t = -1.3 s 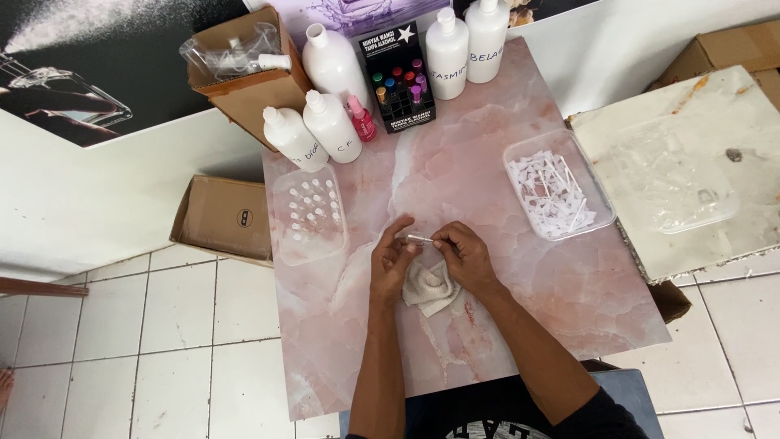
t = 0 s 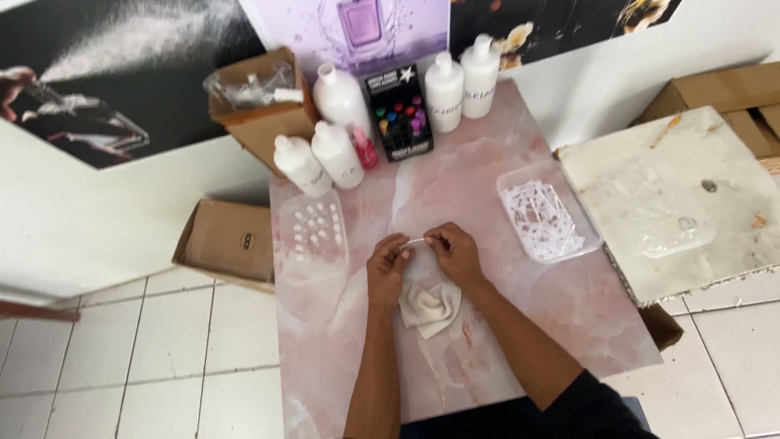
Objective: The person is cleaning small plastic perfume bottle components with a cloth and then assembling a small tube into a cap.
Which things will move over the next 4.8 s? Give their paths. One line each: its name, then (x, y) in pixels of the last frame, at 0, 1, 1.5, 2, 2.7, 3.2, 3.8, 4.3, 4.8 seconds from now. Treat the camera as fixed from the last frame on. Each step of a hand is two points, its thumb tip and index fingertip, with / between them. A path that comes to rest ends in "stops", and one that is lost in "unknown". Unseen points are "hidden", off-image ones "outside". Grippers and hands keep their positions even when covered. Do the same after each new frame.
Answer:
white cotton swab: (419, 240) (420, 217) (417, 210) (421, 208) (420, 208) (416, 202) (417, 200) (419, 200) (420, 206)
small clear perfume vial: (402, 245) (397, 220) (399, 216) (405, 221) (403, 216) stops
left hand: (406, 251)/(406, 239) (401, 223)/(402, 213) (395, 217)/(401, 211) (404, 214)/(408, 209) (406, 219)/(404, 210) (404, 216)/(399, 206) (404, 215)/(399, 207) (395, 211)/(399, 210) (410, 219)/(405, 208)
right hand: (427, 237)/(425, 238) (433, 218)/(428, 218) (430, 205)/(430, 200) (423, 203)/(430, 189) (428, 201)/(432, 200) stops

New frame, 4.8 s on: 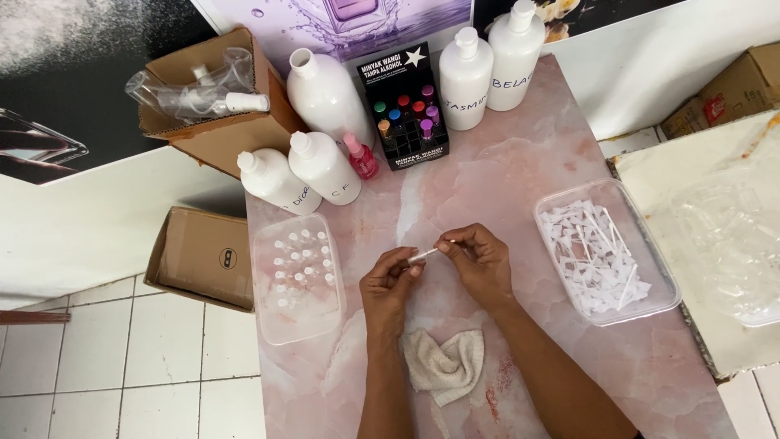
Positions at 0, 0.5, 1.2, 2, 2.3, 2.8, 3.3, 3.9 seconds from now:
left hand: (419, 265)/(412, 250) (411, 261)/(409, 248) (413, 261)/(409, 252) (414, 262)/(411, 247) (401, 257)/(410, 249) (417, 263)/(403, 240) (406, 258)/(412, 252) (403, 256)/(415, 253)

